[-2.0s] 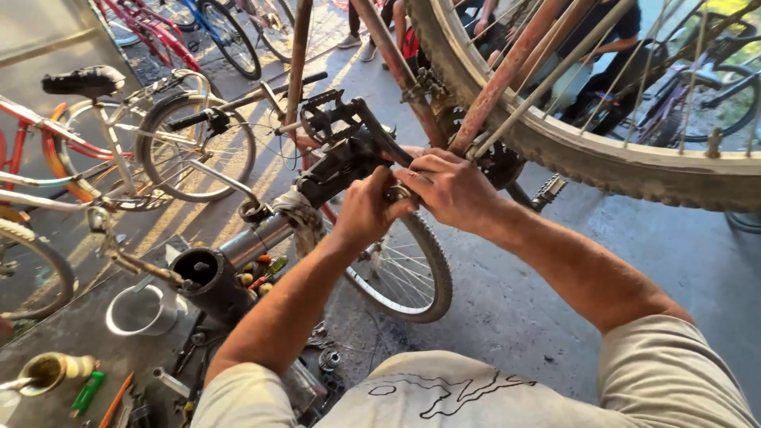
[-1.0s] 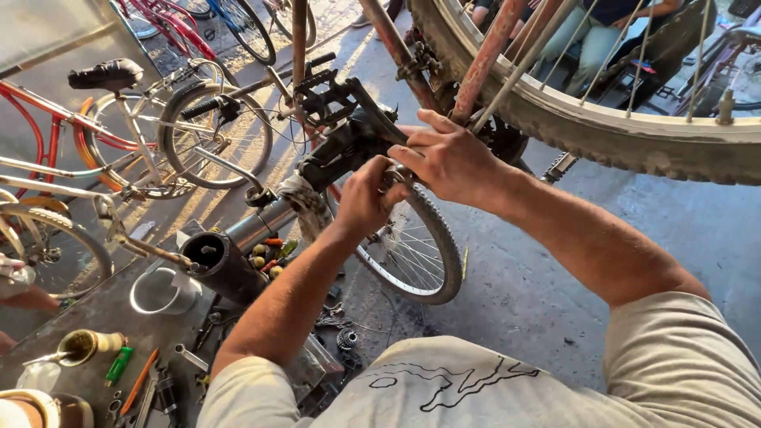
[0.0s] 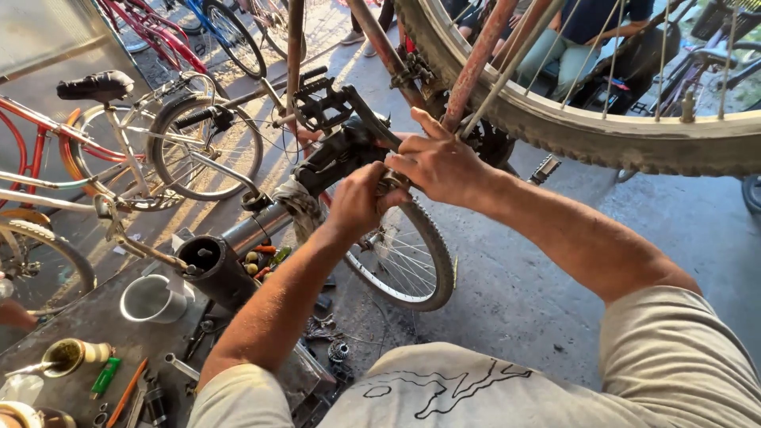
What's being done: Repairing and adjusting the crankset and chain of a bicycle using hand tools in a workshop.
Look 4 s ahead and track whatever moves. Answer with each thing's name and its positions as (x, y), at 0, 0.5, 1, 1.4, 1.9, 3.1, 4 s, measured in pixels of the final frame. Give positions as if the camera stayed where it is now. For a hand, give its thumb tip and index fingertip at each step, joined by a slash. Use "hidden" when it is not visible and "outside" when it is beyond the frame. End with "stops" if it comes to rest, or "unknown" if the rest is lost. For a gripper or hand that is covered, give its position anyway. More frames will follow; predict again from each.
chrome ratchet wrench with socket: (394, 182) (393, 182) (393, 179) (445, 254) (495, 283) (515, 291) (512, 290)
left hand: (414, 196)/(393, 182) (412, 193)/(392, 180) (404, 194)/(388, 189) (439, 217)/(444, 233) (417, 172)/(410, 163) (412, 156)/(418, 176) (410, 167)/(408, 180)
right hand: (398, 164)/(397, 164) (394, 171)/(391, 160) (405, 167)/(382, 155) (444, 251)/(440, 220) (479, 292)/(476, 291) (505, 305)/(502, 307) (500, 302)/(498, 300)

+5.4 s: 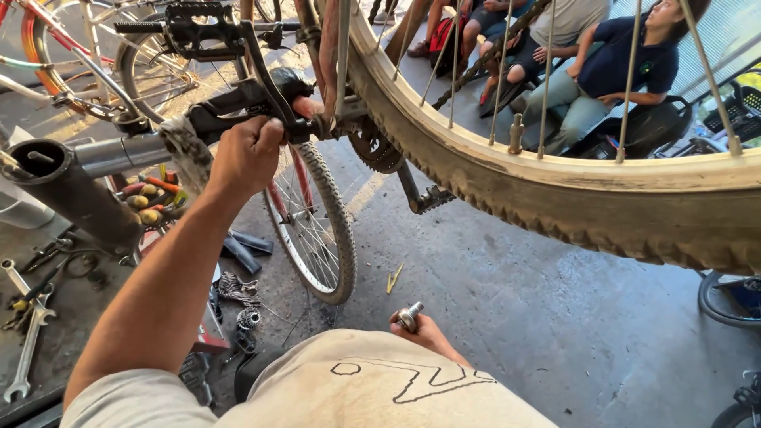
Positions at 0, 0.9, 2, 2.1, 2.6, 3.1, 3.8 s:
chrome ratchet wrench with socket: (409, 316) (406, 318) (298, 322) (266, 323) (93, 312) (57, 300) (58, 274)
small crank bolt: (283, 132) (284, 135) (80, 300) (79, 295) hidden hidden hidden
left hand: (275, 133)/(279, 151) (278, 133)/(283, 143) (88, 301)/(81, 300) (86, 301)/(80, 301) (93, 341)/(118, 349) (46, 339)/(38, 325) (110, 288)/(93, 281)
right hand: (391, 328)/(392, 322) (388, 328)/(389, 321) (288, 347)/(305, 337) (262, 346)/(280, 339) (70, 304)/(66, 303) (181, 312)/(185, 307) (293, 307)/(298, 300)

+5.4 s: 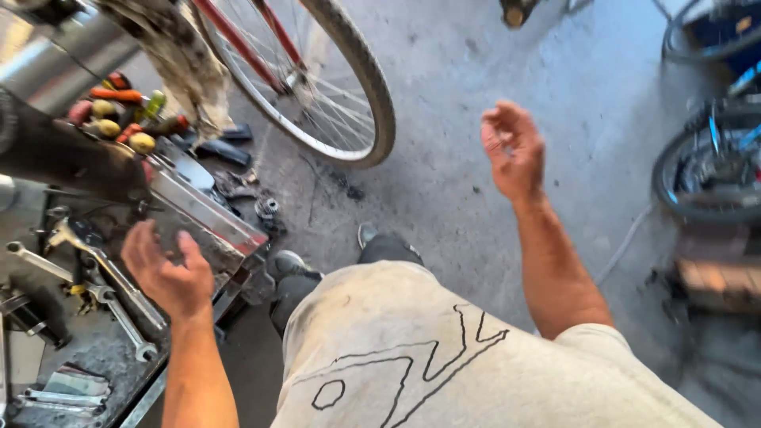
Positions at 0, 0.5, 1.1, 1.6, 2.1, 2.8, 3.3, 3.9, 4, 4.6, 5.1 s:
metal drawer with red parts bins: (156, 389) (156, 389) (156, 389) (156, 389) (156, 389) (187, 358) (232, 384) (244, 424) (244, 424) outside outside
left hand: (177, 235)/(150, 220) (257, 315)/(233, 313) (173, 332)/(161, 323) (124, 305)/(124, 293) (139, 350)/(147, 346) (185, 349)/(178, 339) (278, 403)/(272, 393) outside outside outside outside

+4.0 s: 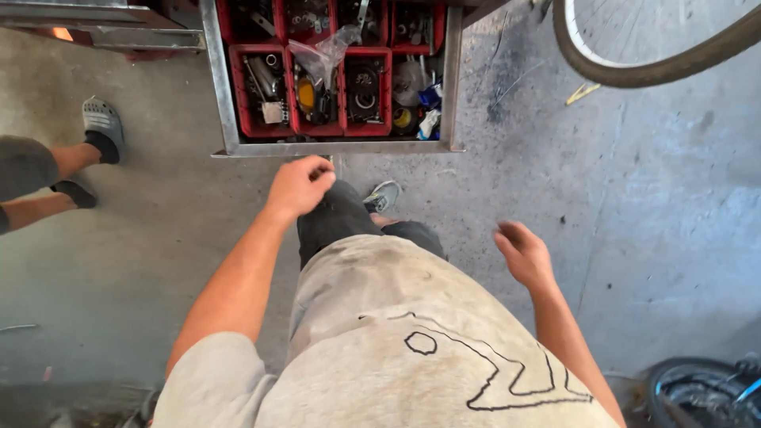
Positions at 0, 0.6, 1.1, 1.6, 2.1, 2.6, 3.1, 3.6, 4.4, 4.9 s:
metal drawer with red parts bins: (337, 74) (331, 76) (340, 62) (332, 51) (317, 20) stops
crumpled clear plastic bag: (323, 56) (323, 56) (323, 56) (323, 56) (335, 56) (331, 108) (282, 78) (275, 49) (339, 74) (339, 74)
black tape roll: hidden hidden hidden hidden hidden hidden (406, 114) (427, 91) (411, 99) (401, 100)
left hand: (332, 177)/(332, 171) (289, 156)/(288, 146) (286, 163)/(288, 153) (303, 133)/(300, 112) (329, 103)/(316, 79) (313, 137)/(310, 129) (281, 118)/(269, 107) (273, 94)/(255, 87) (322, 126)/(321, 115) (267, 121)/(270, 99)
right hand: (496, 235)/(502, 224) (369, 164)/(374, 144) (366, 170)/(371, 154) (372, 172)/(377, 152) (404, 167)/(408, 149) (397, 144)/(396, 107) (419, 115)/(413, 98) (445, 83)/(430, 69) (423, 116)/(425, 93) (401, 144)/(408, 139)

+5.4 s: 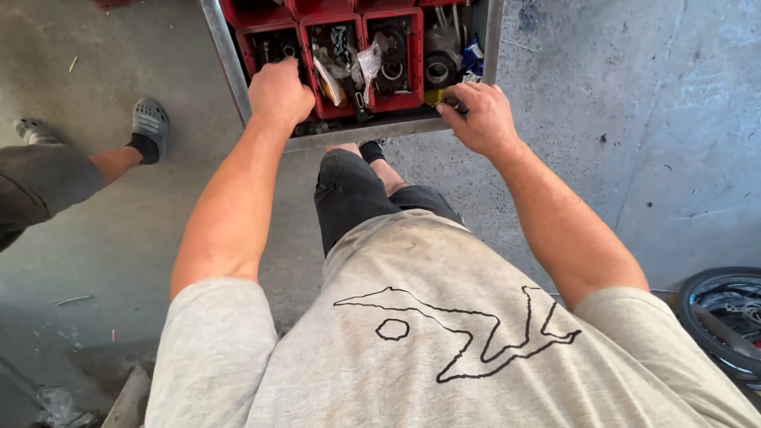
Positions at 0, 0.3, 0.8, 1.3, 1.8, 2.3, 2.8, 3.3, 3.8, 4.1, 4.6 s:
metal drawer with red parts bins: (357, 57) (357, 57) (357, 57) (357, 57) (357, 57) (357, 57) (359, 8) (351, 3) outside (349, 3) (364, 28)
crumpled clear plastic bag: (369, 61) (369, 61) (369, 61) (389, 67) (482, 76) (410, 92) (395, 55) stops
small dark metal part: (289, 57) (277, 103) (275, 120) (276, 107) hidden hidden hidden hidden hidden hidden hidden
left hand: (292, 92)/(290, 87) (266, 113)/(260, 120) (276, 127)/(262, 146) (283, 116)/(273, 100) (325, 109)/(302, 92) (342, 117)/(339, 96) (325, 154)/(313, 136) (329, 158)/(316, 142) (338, 160)/(328, 151) (337, 158)/(327, 152) (344, 157)/(334, 152)
right hand: (439, 106)/(444, 99) (438, 106)/(442, 99) (343, 107)/(333, 60) (344, 101)/(333, 67) (469, 106)/(489, 59) (397, 111)/(401, 63) (392, 148)/(402, 125) (398, 146)/(405, 130) (409, 156)/(413, 138) stops

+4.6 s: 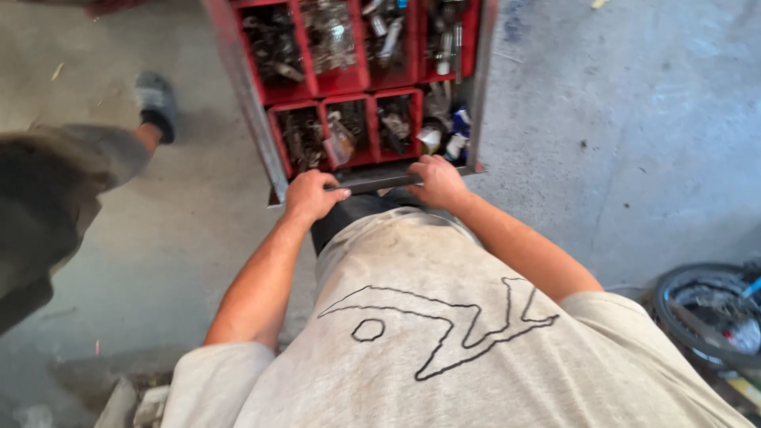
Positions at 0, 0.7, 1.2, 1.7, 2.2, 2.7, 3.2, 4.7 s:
metal drawer with red parts bins: (363, 86) (365, 31) outside stops
metal drawer with sockets and notepad: (194, 117) (194, 117) (194, 117) outside outside (76, 81) (15, 77) (43, 73)
left hand: (345, 193)/(336, 187) (338, 137)/(332, 129) (90, 33)/(120, 38) (48, 20)/outside (99, 106)/(122, 101) (148, 152)/(167, 155) outside (107, 138)/(130, 154)
right hand: (406, 190)/(408, 173) (407, 132)/(413, 113) (371, 39)/(387, 21) (398, 145)/(414, 137) (389, 155)/(403, 144) (361, 188)/(376, 180) (105, 155)/(96, 127) (125, 169)/(148, 161)

